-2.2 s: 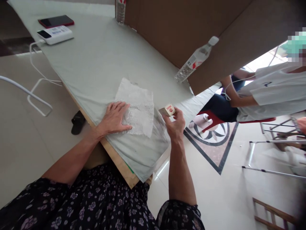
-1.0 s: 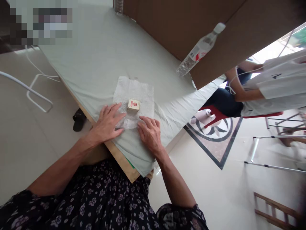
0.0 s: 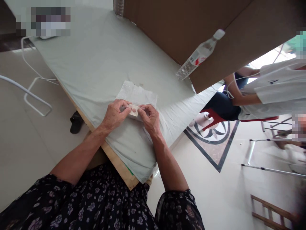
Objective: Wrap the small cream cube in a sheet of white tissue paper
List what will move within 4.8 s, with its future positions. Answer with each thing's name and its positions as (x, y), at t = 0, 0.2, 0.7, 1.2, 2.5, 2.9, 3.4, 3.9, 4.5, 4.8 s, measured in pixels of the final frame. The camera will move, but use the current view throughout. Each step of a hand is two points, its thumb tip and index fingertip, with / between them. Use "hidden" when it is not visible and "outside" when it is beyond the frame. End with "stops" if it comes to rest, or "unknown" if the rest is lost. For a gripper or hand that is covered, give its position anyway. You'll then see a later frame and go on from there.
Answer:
sheet of white tissue paper: (136, 101) (136, 102) (137, 104) (136, 104) (141, 103) (142, 102) (143, 107) (140, 106) stops
left hand: (131, 108)/(128, 110) (130, 108)/(128, 110) (131, 109)/(127, 111) (122, 104)/(121, 102) (128, 110)/(130, 109) (127, 114)/(134, 113) (132, 114)/(135, 114) (133, 114)/(135, 114) (132, 114)/(134, 106) (134, 115)/(136, 113)
right hand: (138, 108)/(140, 111) (139, 109)/(140, 111) (144, 110)/(142, 109) (132, 115)/(127, 110) (131, 114)/(130, 105) (132, 117)/(130, 105) (156, 119)/(159, 113) (143, 112)/(152, 104) (142, 111)/(153, 102) (143, 111)/(152, 100)

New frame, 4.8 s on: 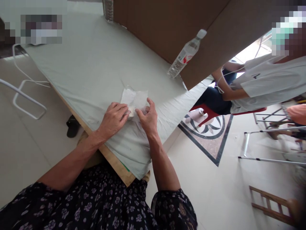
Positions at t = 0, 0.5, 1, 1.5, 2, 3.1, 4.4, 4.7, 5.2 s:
small cream cube box with red logo: (131, 112) (131, 113) (131, 114) (132, 115) (131, 115) (131, 115) (125, 117) stops
sheet of white tissue paper: (134, 104) (130, 101) (130, 101) (131, 103) (130, 102) (131, 102) (126, 114) (126, 112) (125, 111)
left hand: (128, 113)/(130, 111) (128, 112)/(131, 113) (124, 113)/(126, 102) (126, 112)/(128, 105) (126, 113)/(131, 106) (126, 112)/(129, 107) (125, 116)/(128, 109) (125, 115)/(127, 102) (125, 115)/(126, 100)
right hand: (137, 109)/(146, 98) (130, 108)/(136, 96) (129, 116)/(127, 100) (137, 111)/(138, 97) (133, 105)/(130, 95) (128, 96)/(130, 97) (129, 108)/(128, 112) (127, 114)/(128, 104) (126, 112)/(129, 102)

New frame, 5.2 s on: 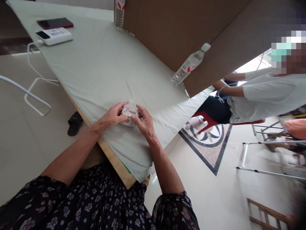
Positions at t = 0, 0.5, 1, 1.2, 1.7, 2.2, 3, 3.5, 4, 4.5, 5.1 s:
left hand: (129, 118)/(131, 103) (129, 120)/(129, 103) (129, 121)/(130, 104) (129, 120)/(131, 104) (130, 117)/(130, 103) (128, 108)/(129, 103) (120, 116)/(121, 96) (124, 120)/(126, 99) (124, 118)/(126, 100) (124, 118)/(126, 99) (130, 114)/(127, 99)
right hand: (131, 115)/(133, 105) (137, 113)/(134, 112) (136, 111)/(135, 107) (136, 112)/(136, 107) (132, 104)/(131, 107) (130, 113)/(127, 112) (143, 108)/(143, 103) (139, 112)/(139, 107) (137, 112)/(137, 110) (133, 112)/(132, 110) (134, 100)/(132, 103)

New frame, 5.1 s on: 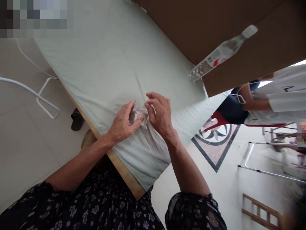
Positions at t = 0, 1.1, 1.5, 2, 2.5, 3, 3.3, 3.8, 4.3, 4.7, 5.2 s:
small cream cube box with red logo: (139, 118) (139, 114) (142, 110) (141, 111) (141, 111) (141, 112) (180, 108) (180, 113) (180, 113) (172, 109) (140, 113)
sheet of white tissue paper: (139, 117) (142, 96) (146, 98) (142, 102) (148, 111) stops
left hand: (140, 119)/(137, 100) (142, 122)/(138, 104) (146, 110)/(144, 104) (126, 98)/(122, 98) (136, 120)/(134, 113) (135, 126)/(137, 106) (137, 124)/(129, 128) (126, 130)/(127, 125) (130, 127)/(126, 126) (128, 131)/(127, 126) (126, 131)/(127, 125)
right hand: (146, 104)/(143, 105) (141, 99)/(151, 89) (155, 101)/(154, 92) (161, 102)/(164, 94) (154, 124)/(148, 118) (145, 116)/(144, 104) (178, 114)/(184, 105) (145, 125)/(145, 113) (176, 117)/(187, 107) (167, 115)/(172, 105) (139, 119)/(139, 108)

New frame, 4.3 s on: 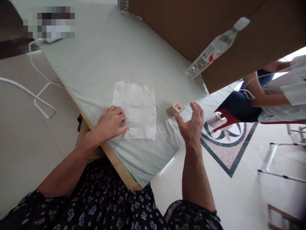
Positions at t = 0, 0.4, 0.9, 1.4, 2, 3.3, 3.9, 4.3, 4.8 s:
small cream cube box with red logo: (175, 110) (166, 106) (136, 112) (135, 113) (135, 113) hidden hidden hidden (137, 116)
sheet of white tissue paper: (134, 111) (134, 111) (134, 111) (134, 111) (134, 102) (134, 104) (132, 104) (136, 103) (140, 107)
left hand: (126, 125)/(122, 124) (125, 129)/(123, 125) (123, 129)/(123, 124) (121, 137)/(127, 128) (126, 116)/(126, 115) (120, 113)/(119, 108) (116, 113)/(110, 107) (124, 111)/(123, 106) (131, 117)/(135, 114)
right hand: (172, 114)/(182, 104) (161, 112)/(165, 102) (136, 118)/(135, 107) (140, 139)/(139, 125) (141, 121)/(141, 122) (133, 121)/(128, 115) (128, 119)/(128, 116) (129, 118)/(127, 108) (150, 120)/(149, 113)

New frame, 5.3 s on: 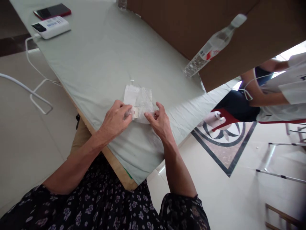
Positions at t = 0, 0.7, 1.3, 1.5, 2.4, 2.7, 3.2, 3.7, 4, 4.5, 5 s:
small cream cube box with red logo: (134, 113) (134, 114) (134, 114) (135, 114) (135, 115) (133, 116) (131, 113) (132, 112) (130, 112) (129, 110) (129, 109)
sheet of white tissue paper: (138, 104) (137, 103) (134, 102) (136, 103) (138, 104) (133, 115) (133, 111) (132, 108) (130, 108) stops
left hand: (129, 114)/(132, 108) (133, 114)/(134, 109) (134, 112)/(133, 107) (134, 113)/(133, 108) (133, 114)/(134, 106) (135, 114)/(131, 101) (128, 119)/(131, 104) (133, 113)/(133, 105) (130, 110)/(129, 95) (128, 106)/(126, 94) (128, 105)/(126, 93)
right hand: (143, 112)/(153, 102) (136, 108)/(143, 93) (140, 111)/(139, 96) (145, 105)/(149, 98) (135, 95)/(136, 97) (137, 116)/(130, 113) (133, 111)/(131, 107) (132, 108)/(131, 103) (134, 102)/(132, 102) (130, 106)/(130, 105) (128, 97)/(128, 99)

